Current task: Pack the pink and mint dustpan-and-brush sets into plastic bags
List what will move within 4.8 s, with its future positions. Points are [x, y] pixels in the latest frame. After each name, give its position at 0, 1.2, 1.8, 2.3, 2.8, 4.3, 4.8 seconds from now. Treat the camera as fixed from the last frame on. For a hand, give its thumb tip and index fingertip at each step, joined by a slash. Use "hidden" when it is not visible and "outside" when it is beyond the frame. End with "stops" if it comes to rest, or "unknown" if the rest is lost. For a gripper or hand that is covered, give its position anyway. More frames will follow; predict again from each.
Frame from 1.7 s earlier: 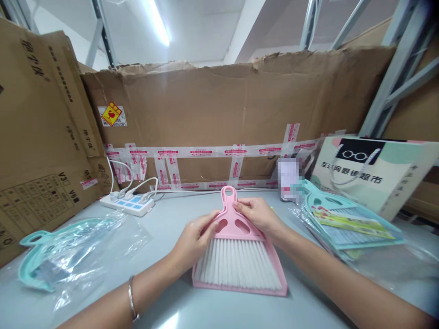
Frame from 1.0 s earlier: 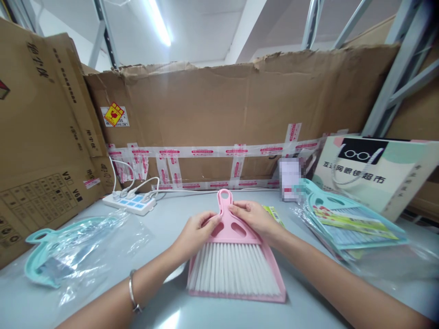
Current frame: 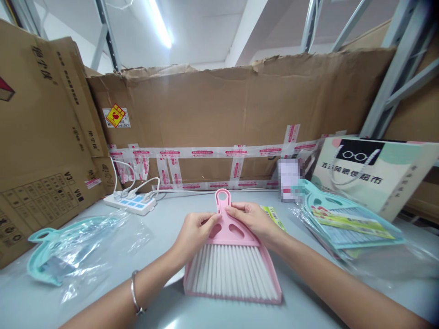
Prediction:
pink hand brush with white bristles: [228, 246] [225, 239] [226, 254] [223, 247] [222, 247] [224, 255] [223, 256]
pink dustpan: [231, 257] [218, 250] [214, 257] [210, 253] [211, 256] [228, 265] [228, 266]
left hand: [222, 215]/[212, 234] [216, 212]/[217, 206] [212, 212]/[216, 205] [205, 205]/[205, 201] [211, 204]/[220, 201] [222, 214]/[227, 212] [222, 215]/[225, 215]
right hand: [223, 209]/[218, 213] [225, 222]/[223, 218] [221, 239]/[227, 235] [227, 231]/[230, 232] [221, 229]/[229, 232] [220, 216]/[214, 218] [219, 217]/[213, 222]

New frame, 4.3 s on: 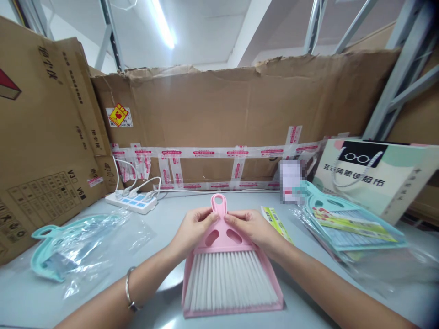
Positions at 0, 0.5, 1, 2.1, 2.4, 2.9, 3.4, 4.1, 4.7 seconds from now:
pink hand brush with white bristles: [225, 254] [224, 255] [224, 255] [223, 235] [222, 232] [219, 227] [217, 206] [211, 198] [230, 197]
pink dustpan: [229, 264] [229, 265] [229, 266] [225, 244] [224, 242] [221, 235] [220, 219] [215, 208] [235, 206]
green and yellow label card: [277, 225] [277, 225] [277, 225] [277, 225] [280, 229] [272, 221] [222, 221] [208, 205] [237, 208]
left hand: [223, 214]/[228, 212] [224, 215]/[227, 215] [224, 215]/[227, 215] [219, 221]/[219, 216] [216, 217]/[218, 212] [213, 212]/[215, 214] [208, 202]/[214, 201] [216, 214]/[212, 199] [130, 241]/[137, 244]
right hand: [222, 216]/[215, 218] [221, 217]/[214, 222] [221, 217]/[215, 222] [264, 212]/[265, 201] [263, 215]/[267, 212] [261, 205]/[267, 205] [233, 206]/[244, 211] [241, 206]/[242, 201] [243, 208]/[244, 199]

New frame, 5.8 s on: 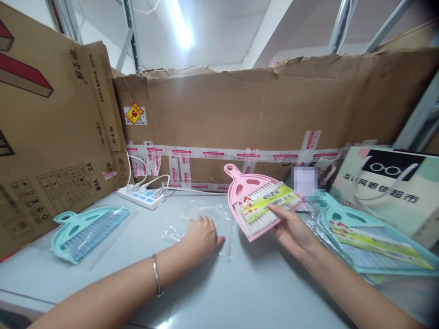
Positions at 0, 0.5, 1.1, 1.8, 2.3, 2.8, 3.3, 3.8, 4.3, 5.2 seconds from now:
pink hand brush with white bristles: [252, 194] [243, 216] [244, 217] [245, 232] [229, 246] [237, 231] [235, 211] [239, 209] [232, 205] [237, 212]
pink dustpan: [258, 203] [250, 224] [251, 227] [252, 244] [236, 257] [244, 242] [240, 225] [243, 218] [235, 213] [239, 219]
green and yellow label card: [268, 203] [262, 216] [264, 218] [262, 236] [244, 252] [248, 238] [248, 233] [247, 231] [239, 218] [240, 221]
clear plastic bag: [199, 230] [189, 214] [193, 215] [201, 211] [199, 210] [204, 206] [226, 209] [240, 210] [233, 207] [238, 218]
left hand: [220, 235]/[212, 230] [201, 222]/[199, 220] [187, 216]/[189, 219] [199, 212]/[200, 215] [212, 214]/[215, 220] [217, 217]/[220, 222] [238, 233]/[238, 216] [242, 231]/[232, 214] [232, 224]/[223, 207] [230, 232]/[231, 223]
right hand: [266, 205]/[267, 194] [262, 214]/[256, 204] [261, 215]/[253, 206] [261, 230]/[254, 222] [245, 240]/[238, 233] [250, 232]/[244, 223] [246, 232]/[246, 220] [258, 222]/[257, 213] [267, 215]/[271, 213] [258, 228]/[256, 222]

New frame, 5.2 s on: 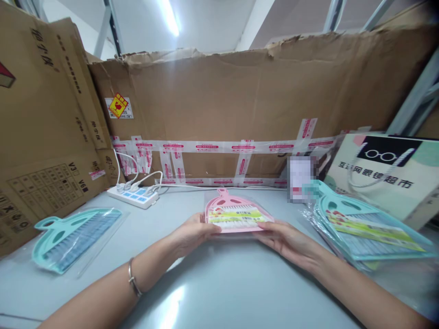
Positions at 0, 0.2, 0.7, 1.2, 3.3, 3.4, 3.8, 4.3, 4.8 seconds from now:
pink hand brush with white bristles: [233, 207] [234, 203] [237, 189] [235, 188] [259, 187] [256, 188] [229, 196] [219, 198] [218, 197]
pink dustpan: [235, 215] [236, 210] [239, 197] [236, 197] [264, 195] [261, 195] [233, 204] [219, 208] [214, 205]
green and yellow label card: [237, 217] [237, 211] [241, 201] [236, 203] [268, 207] [267, 208] [249, 235] [269, 245] [269, 245]
clear plastic bag: [235, 215] [235, 214] [241, 208] [236, 200] [55, 182] [58, 190] [67, 191] stops
left hand: [226, 230]/[227, 220] [224, 218]/[223, 221] [224, 225]/[225, 209] [214, 210]/[202, 187] [90, 178]/[42, 167] [127, 170]/[102, 154] [215, 201]/[215, 192] [203, 195]/[200, 184] [209, 207]/[206, 190]
right hand: [255, 223]/[252, 216] [255, 219]/[256, 219] [261, 209]/[261, 209] [264, 210]/[272, 191] [275, 205]/[280, 197] [274, 207]/[278, 199] [251, 207]/[251, 199] [237, 186]/[240, 175] [224, 194]/[219, 192]

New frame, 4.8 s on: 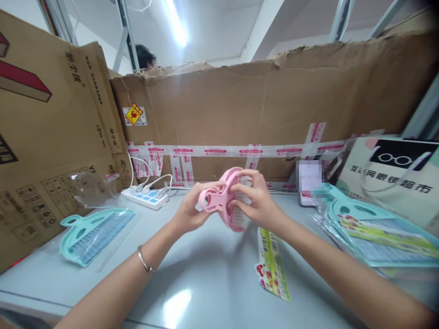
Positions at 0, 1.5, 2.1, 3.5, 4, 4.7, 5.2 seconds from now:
pink hand brush with white bristles: [228, 198] [237, 235] stops
pink dustpan: [226, 205] [192, 207] stops
mint dustpan: [377, 232] hidden [367, 231] [244, 208] [257, 204] [246, 208] [199, 198]
mint hand brush with blue bristles: [370, 223] hidden [359, 215] [238, 201] [251, 198] [243, 203] [234, 214]
green and yellow label card: [385, 238] hidden hidden [252, 207] [265, 202] [269, 219] [275, 243]
clear plastic bag: [384, 239] hidden [372, 238] [238, 198] [109, 170] [119, 193] [119, 193]
left hand: [220, 207]/[217, 191] [185, 218]/[193, 216] [197, 202]/[203, 198] [217, 197]/[211, 200] [138, 176]/[109, 163] [236, 211]/[231, 195] [188, 202]/[192, 206]

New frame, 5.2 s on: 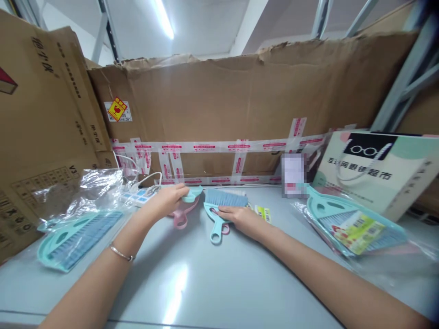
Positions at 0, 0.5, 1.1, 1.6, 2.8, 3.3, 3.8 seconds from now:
mint dustpan: [188, 195] [190, 195] [178, 193] stops
mint dustpan: [351, 224] [348, 223] [250, 195] [217, 189] [261, 194] [230, 204] [224, 199]
mint hand brush with blue bristles: [341, 216] [338, 216] [245, 188] [210, 183] [252, 189] [226, 198] [224, 192]
green and yellow label card: [358, 232] [359, 233] [256, 206] [221, 197] [277, 188] [259, 192] hidden
clear plastic bag: [360, 235] [359, 234] [255, 208] [222, 196] [108, 179] [110, 191] [110, 191]
left hand: [178, 199]/[183, 203] [183, 192]/[190, 193] [214, 195]/[209, 181] [205, 188]/[197, 191] [111, 170]/[87, 170] [221, 204]/[221, 190] [226, 213]/[225, 191]
right hand: [232, 216]/[214, 213] [352, 206]/[357, 205] [267, 174]/[265, 174] [234, 193]/[235, 196] [271, 190]/[268, 192] [256, 187]/[257, 187] [230, 201]/[223, 194]

